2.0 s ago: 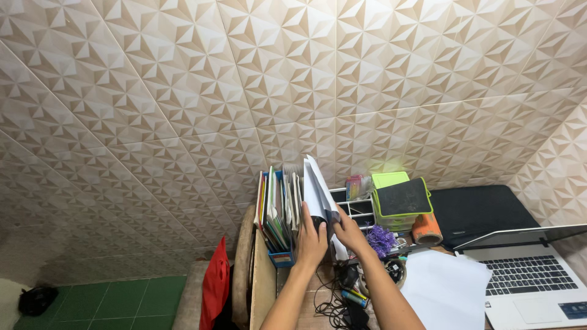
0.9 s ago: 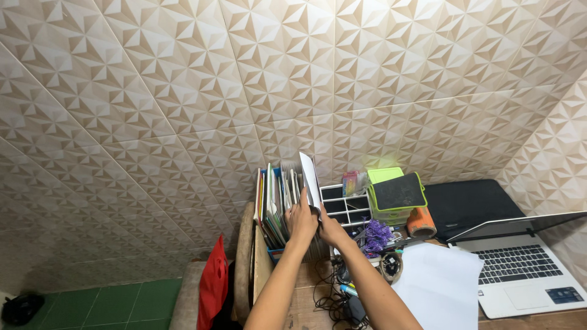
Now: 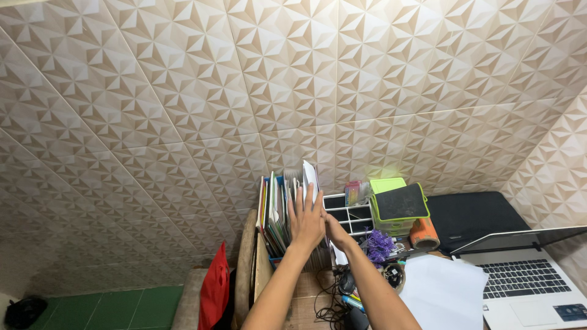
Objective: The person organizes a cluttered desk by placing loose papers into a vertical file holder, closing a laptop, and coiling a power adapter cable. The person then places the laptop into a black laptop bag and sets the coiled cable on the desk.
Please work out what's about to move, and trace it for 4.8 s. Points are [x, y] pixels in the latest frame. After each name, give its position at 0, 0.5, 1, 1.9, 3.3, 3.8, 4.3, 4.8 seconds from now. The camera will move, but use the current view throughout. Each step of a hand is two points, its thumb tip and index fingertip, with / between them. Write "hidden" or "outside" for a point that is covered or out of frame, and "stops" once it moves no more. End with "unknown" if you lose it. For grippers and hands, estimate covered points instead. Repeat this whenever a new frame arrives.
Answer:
white paper sheet with a round pencil sketch: [311, 182] [311, 181] [309, 180] [309, 180] [334, 191] stops
blank white paper sheet: [443, 295] [443, 295] [443, 295] [443, 295] [443, 295] [443, 295] [457, 305] [468, 313]
left hand: [321, 217]/[319, 192] [329, 210]/[313, 198] [323, 210]/[319, 199] [320, 220]/[316, 207] [378, 281]/[377, 264] [412, 312]/[395, 292] [422, 325]/[406, 309] [413, 309]/[393, 296]
right hand: [323, 214]/[313, 208] [321, 210]/[308, 217] [318, 213]/[314, 215] [318, 215]/[310, 223] [370, 290]/[368, 282] [448, 325]/[471, 323] [456, 326]/[474, 325] [474, 320]/[473, 306]

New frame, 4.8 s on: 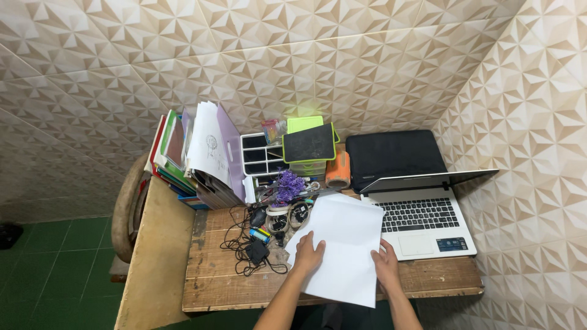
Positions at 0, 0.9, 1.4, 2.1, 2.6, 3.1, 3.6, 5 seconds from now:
blank white paper sheet: [344, 248] [253, 199] [198, 158] [184, 157] [186, 162] [187, 164] [193, 147] [199, 135]
left hand: [322, 243]/[310, 232] [238, 207]/[234, 204] [219, 188]/[210, 188] [218, 180]/[194, 178] [225, 165]/[222, 148] [230, 160]/[226, 142] [237, 162]/[235, 148] [236, 175]/[230, 158]
right hand: [372, 251]/[377, 239] [280, 212]/[287, 196] [234, 166]/[233, 161] [230, 153]/[237, 149] [224, 154]/[228, 149] [232, 145]/[230, 144] [244, 168]/[238, 167] [247, 171]/[239, 173]

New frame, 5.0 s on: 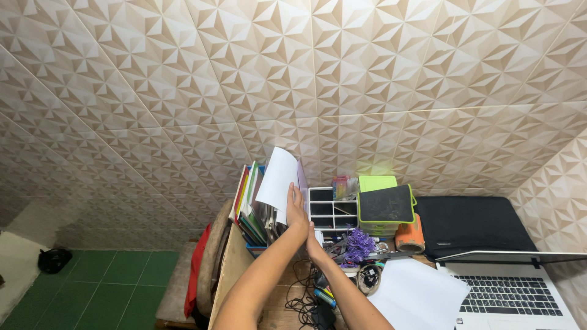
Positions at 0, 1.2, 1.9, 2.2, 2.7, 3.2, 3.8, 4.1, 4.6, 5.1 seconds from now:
blank white paper sheet: [280, 183] [287, 183] [287, 184] [288, 184] [286, 184] [296, 189] stops
blank white paper sheet: [420, 296] [420, 296] [420, 296] [420, 296] [420, 296] [420, 296] [420, 296] outside outside outside
left hand: [305, 225]/[299, 207] [301, 223]/[299, 205] [305, 226]/[302, 212] [303, 220]/[301, 204] [304, 220]/[300, 205] [334, 247]/[333, 227] [388, 328]/[378, 300] outside/[384, 313] [394, 321]/[379, 300] [388, 311]/[379, 300]
right hand: [311, 220]/[299, 220] [310, 220]/[303, 224] [308, 216]/[295, 217] [308, 217]/[296, 225] [308, 216]/[298, 216] [337, 249]/[326, 248] outside outside outside/[452, 326] outside

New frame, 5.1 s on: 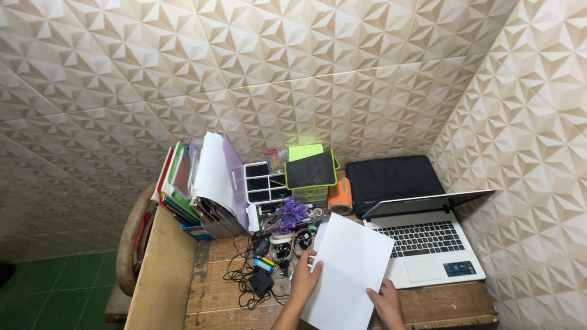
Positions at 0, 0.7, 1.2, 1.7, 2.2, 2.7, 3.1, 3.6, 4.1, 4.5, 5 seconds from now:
blank white paper sheet: [348, 273] [273, 222] [218, 182] [190, 183] [196, 188] [196, 196] [197, 197] [190, 189] [193, 167] [193, 165] [201, 160]
left hand: [321, 262]/[314, 255] [257, 230]/[253, 232] [234, 221]/[230, 222] [224, 205]/[204, 194] [231, 187]/[233, 173] [232, 188]/[229, 171] [235, 188]/[232, 169] [237, 189]/[238, 176] [237, 202]/[239, 186] stops
right hand: [367, 287]/[377, 277] [297, 232]/[306, 217] [247, 195]/[245, 193] [236, 182]/[238, 173] [237, 180]/[238, 172] [240, 178]/[239, 168] [242, 174]/[242, 168] [245, 210]/[243, 204] [258, 198]/[252, 191] [250, 207]/[248, 205] [245, 207]/[248, 211]

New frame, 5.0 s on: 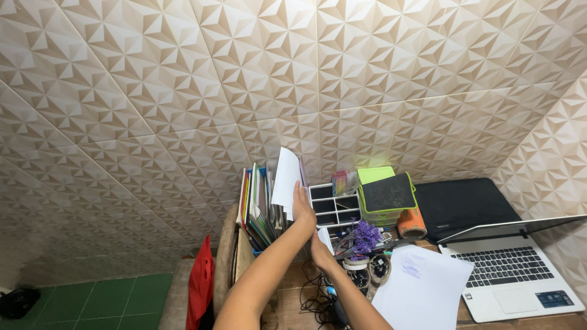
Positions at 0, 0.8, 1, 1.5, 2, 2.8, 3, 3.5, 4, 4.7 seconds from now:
blank white paper sheet: [287, 181] [298, 185] [322, 187] stops
white paper sheet with purple scribbles: [422, 288] [422, 288] [422, 288] [422, 288] [451, 297] [461, 291] [441, 279] [354, 233] [311, 204] [298, 210]
left hand: [310, 225]/[309, 207] [313, 225]/[310, 206] [336, 250]/[331, 229] [394, 304]/[383, 281] [402, 315]/[390, 295] [384, 277]/[377, 267] [367, 271]/[361, 264] [316, 252]/[311, 249] [312, 238]/[299, 232] [328, 214]/[324, 194]
right hand: [316, 229]/[311, 233] [317, 239]/[312, 237] [338, 257]/[336, 248] [436, 301]/[447, 298] [433, 307]/[444, 310] [447, 294]/[448, 290] [428, 280]/[430, 275] [334, 238]/[338, 226] [309, 213]/[304, 205] [300, 212]/[299, 196]

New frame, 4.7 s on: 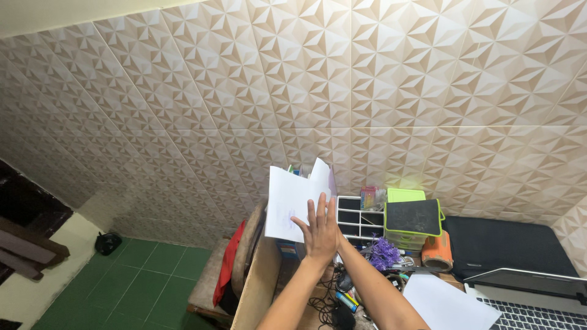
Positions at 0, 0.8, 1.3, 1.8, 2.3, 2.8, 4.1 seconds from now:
white paper sheet with purple scribbles: [292, 204] [293, 205] [296, 191] [304, 187] [301, 183] [302, 182] [313, 193]
left hand: [332, 219]/[329, 199] [332, 209]/[323, 197] [329, 216]/[324, 202] [322, 224]/[322, 211] [322, 222]/[320, 217] [318, 214]/[315, 202] [354, 263]/[355, 244]
right hand: [314, 214]/[318, 200] [322, 206]/[326, 197] [315, 237]/[315, 229] [311, 239]/[317, 222] [311, 236]/[314, 224] [306, 238]/[315, 219] [356, 271]/[357, 264]

